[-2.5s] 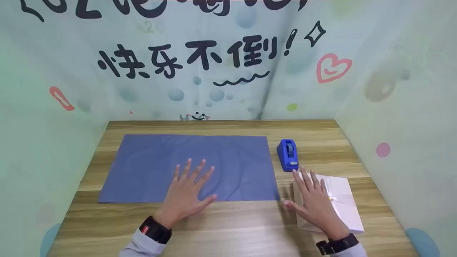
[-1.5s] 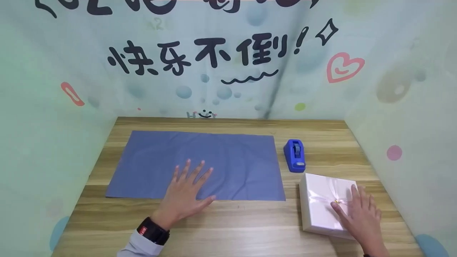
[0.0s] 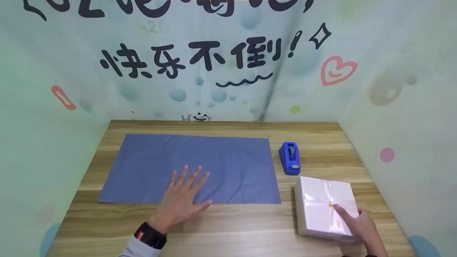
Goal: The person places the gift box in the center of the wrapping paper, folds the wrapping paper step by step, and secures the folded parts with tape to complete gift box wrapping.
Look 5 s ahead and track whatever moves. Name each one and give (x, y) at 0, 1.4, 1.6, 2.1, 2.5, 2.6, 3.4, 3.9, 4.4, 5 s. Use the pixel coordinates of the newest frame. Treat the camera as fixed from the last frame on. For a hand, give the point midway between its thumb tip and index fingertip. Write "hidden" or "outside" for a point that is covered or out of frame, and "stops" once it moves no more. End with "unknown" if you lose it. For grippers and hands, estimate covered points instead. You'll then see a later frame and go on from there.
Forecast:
white gift box with ribbon: (327, 208) (282, 203) (272, 203) (258, 198) (226, 173) (217, 167) (196, 155) (198, 158) stops
right hand: (348, 202) (300, 194) (288, 192) (283, 190) (295, 193) (299, 194) (308, 197) (304, 194) (289, 186) (271, 184)

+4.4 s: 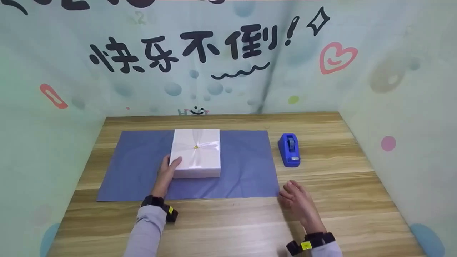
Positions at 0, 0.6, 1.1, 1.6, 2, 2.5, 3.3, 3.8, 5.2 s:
white gift box with ribbon: (196, 153) (196, 153) (196, 153) (196, 153) (197, 154) (204, 164) (214, 184) (215, 187) (222, 190)
blue wrapping paper: (192, 165) (192, 165) (191, 165) (191, 165) (193, 164) (201, 175) (208, 197) (209, 200) (215, 203)
left hand: (175, 151) (174, 150) (173, 150) (173, 150) (174, 149) (187, 159) (198, 181) (199, 185) (221, 194)
right hand: (289, 179) (270, 177) (279, 172) (268, 174) (269, 175) (282, 187) (296, 218) (300, 222) (307, 215)

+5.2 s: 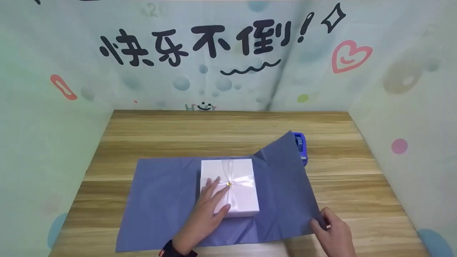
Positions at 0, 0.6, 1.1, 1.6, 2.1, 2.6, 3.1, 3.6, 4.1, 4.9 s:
blue wrapping paper: (223, 200) (203, 202) (202, 201) (201, 201) (202, 200) (200, 200) (199, 200) (199, 200) (199, 199) (219, 192)
left hand: (228, 191) (234, 181) (210, 183) (207, 182) (208, 182) (166, 187) (128, 212) (132, 215) (131, 205) (189, 183)
right hand: (314, 216) (249, 214) (223, 220) (224, 210) (225, 197) (226, 194) unknown

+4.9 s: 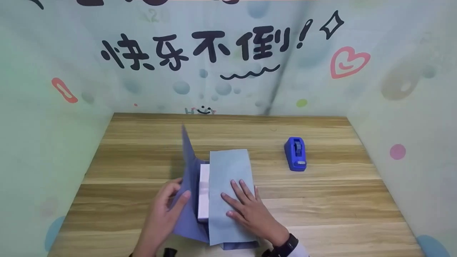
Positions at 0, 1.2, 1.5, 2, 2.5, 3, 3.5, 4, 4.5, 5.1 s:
blue wrapping paper: (217, 196) (227, 195) stops
left hand: (187, 187) (244, 201) (249, 204) (257, 211) (196, 156) (198, 149) (190, 149) (178, 153) (198, 162) (232, 189)

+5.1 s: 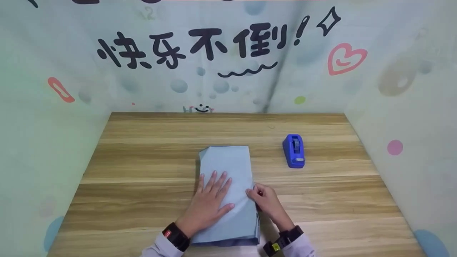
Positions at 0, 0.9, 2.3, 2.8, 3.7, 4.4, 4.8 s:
piece of clear tape: hidden hidden (302, 155) (303, 161) (307, 163) (255, 169) (253, 172)
left hand: (230, 187) (245, 192) unknown
right hand: (250, 190) (293, 166) (304, 147) (304, 154) (307, 158) (256, 165) (252, 166)

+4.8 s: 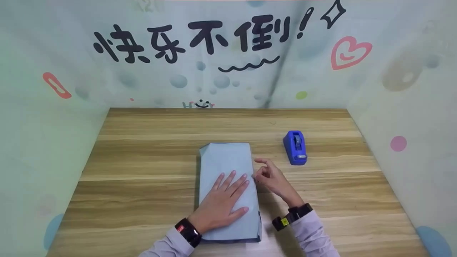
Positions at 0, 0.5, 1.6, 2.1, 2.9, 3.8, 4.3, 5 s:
blue wrapping paper: (229, 192) (229, 191) (228, 191) (229, 190) (245, 169) stops
right hand: (253, 163) (252, 166) (250, 175) (251, 195) (266, 174) (266, 175) (271, 190) (266, 189)

